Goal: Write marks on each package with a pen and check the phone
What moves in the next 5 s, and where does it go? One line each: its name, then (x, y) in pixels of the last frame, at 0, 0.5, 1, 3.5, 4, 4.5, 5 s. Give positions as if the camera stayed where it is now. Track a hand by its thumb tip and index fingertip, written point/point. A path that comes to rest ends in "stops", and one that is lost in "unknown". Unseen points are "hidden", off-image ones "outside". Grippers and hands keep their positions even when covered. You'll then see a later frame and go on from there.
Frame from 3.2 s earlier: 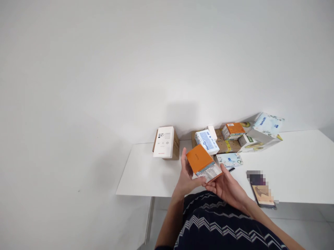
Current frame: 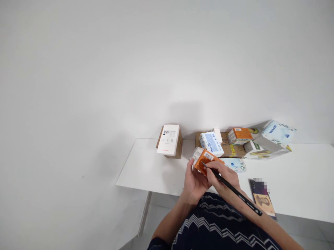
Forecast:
small orange carton with colorful front: (205, 161) (205, 162) (204, 161) (205, 154) (198, 159) (198, 164) (178, 172)
black pen: (233, 189) (251, 180) (235, 187) (232, 180) stops
smartphone with picture on its case: (262, 198) (262, 198) (262, 198) (212, 186) (222, 181) (274, 193) (264, 195)
left hand: (195, 158)/(205, 158) (191, 156)/(205, 156) (190, 157)/(202, 157) (185, 163)/(199, 159) (190, 159)/(202, 159) (186, 159)/(194, 161) (179, 172)/(164, 165)
right hand: (209, 169)/(206, 167) (227, 164)/(223, 165) (222, 183)/(226, 187) (216, 173)/(196, 179) (228, 171)/(208, 174) (269, 184)/(273, 186) (258, 188)/(267, 190)

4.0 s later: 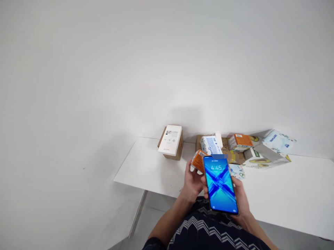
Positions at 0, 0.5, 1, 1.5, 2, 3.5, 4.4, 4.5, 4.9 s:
small orange carton with colorful front: (198, 161) (197, 166) (177, 172) (172, 130) (170, 132) stops
smartphone with picture on its case: (220, 184) (272, 203) (262, 204) (262, 206) (262, 207) (264, 205) stops
blue and white floral tissue pack: (211, 146) (211, 146) (211, 146) (211, 146) (213, 147) (213, 168) (215, 165) stops
left hand: (190, 160)/(202, 161) (186, 160)/(193, 163) (179, 172)/(164, 164) (177, 133)/(169, 125) (212, 155)/(204, 142) (195, 164)/(200, 156) (206, 179)/(196, 151) (205, 178)/(193, 150) (191, 161)/(194, 151)
right hand: (227, 174)/(207, 175) (267, 193)/(272, 196) (256, 196)/(265, 200) unknown

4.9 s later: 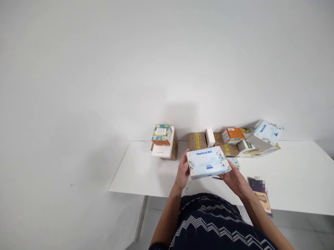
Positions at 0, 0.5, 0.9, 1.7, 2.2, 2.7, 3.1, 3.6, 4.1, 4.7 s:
black pen: (217, 178) (217, 178) (217, 178) (217, 178) (217, 178) (217, 178) (217, 178) hidden hidden (220, 184)
blue and white floral tissue pack: (208, 162) (207, 154) (208, 155) (206, 157) (206, 156) (206, 156) (206, 159) (207, 159) (204, 164) (201, 161)
left hand: (186, 162)/(188, 150) (191, 169)/(188, 149) (195, 168)/(189, 150) (193, 163)/(188, 153) (183, 158)/(188, 151) (182, 159)/(188, 152) (184, 159)/(187, 153) (194, 166)/(190, 156) (199, 168)/(193, 157) (194, 162)/(192, 157)
right hand: (234, 165)/(221, 156) (229, 168)/(221, 166) (227, 169)/(222, 168) (225, 169)/(220, 163) (228, 168)/(222, 160) (228, 167)/(221, 159) (227, 165)/(219, 160) (229, 165)/(225, 169) (227, 165)/(218, 167) (227, 186)/(223, 185)

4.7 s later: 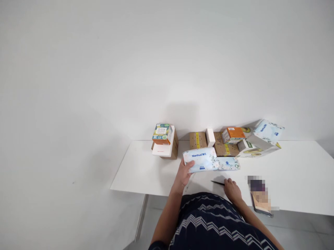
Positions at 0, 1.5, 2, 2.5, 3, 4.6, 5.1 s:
black pen: (220, 183) (248, 175) (241, 175) (241, 177) (227, 174) stops
smartphone with picture on its case: (260, 196) (260, 196) (260, 196) (260, 196) (260, 196) (224, 186) (221, 184)
left hand: (194, 161)/(192, 156) (190, 163)/(200, 163) stops
right hand: (227, 185)/(224, 184) (222, 164)/(221, 166) (217, 166)/(217, 169) (234, 167)/(234, 172) unknown

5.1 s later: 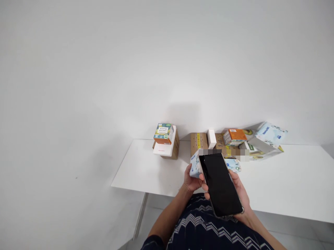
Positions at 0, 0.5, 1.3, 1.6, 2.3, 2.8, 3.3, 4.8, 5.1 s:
smartphone with picture on its case: (221, 185) (227, 182) (258, 194) (256, 191) (256, 193) (256, 194) (256, 193) (259, 189) (259, 189)
blue and white floral tissue pack: (196, 163) (198, 166) (200, 170) (200, 169) (183, 179) (169, 167) stops
dotted cardboard box with yellow tape: (199, 142) (199, 142) (199, 142) (199, 142) (199, 142) (199, 142) (199, 142) (210, 169) (209, 168)
right hand: (224, 169)/(202, 171) (232, 169)/(212, 166) (249, 188)/(259, 187) (249, 184)/(258, 186) (255, 188)/(261, 191) (256, 188)/(262, 191) (254, 189)/(260, 191) (245, 162)/(233, 157) (237, 164)/(229, 160)

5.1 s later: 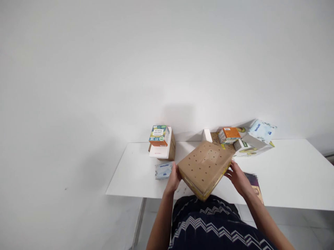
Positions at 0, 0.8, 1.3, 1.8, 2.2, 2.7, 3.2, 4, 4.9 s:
black pen: hidden hidden hidden hidden hidden hidden hidden (230, 172) (229, 183)
dotted cardboard box with yellow tape: (206, 169) (200, 165) (201, 163) (207, 163) (205, 166) (208, 161) (207, 160) (201, 158) (201, 161)
left hand: (175, 162)/(186, 161) (172, 161)/(182, 158) (177, 158)/(181, 150) (184, 153)/(182, 145) (181, 157)/(178, 151) (178, 158)/(179, 152) (179, 159)/(177, 150) (180, 161)/(181, 155) (182, 165)/(180, 158)
right hand: (232, 161)/(225, 158) (227, 164)/(222, 160) (225, 167)/(218, 163) (237, 166)/(231, 166) (230, 166)/(225, 162) (233, 163)/(229, 159) (229, 168)/(227, 174) (228, 171)/(227, 175) (230, 186)/(227, 182)

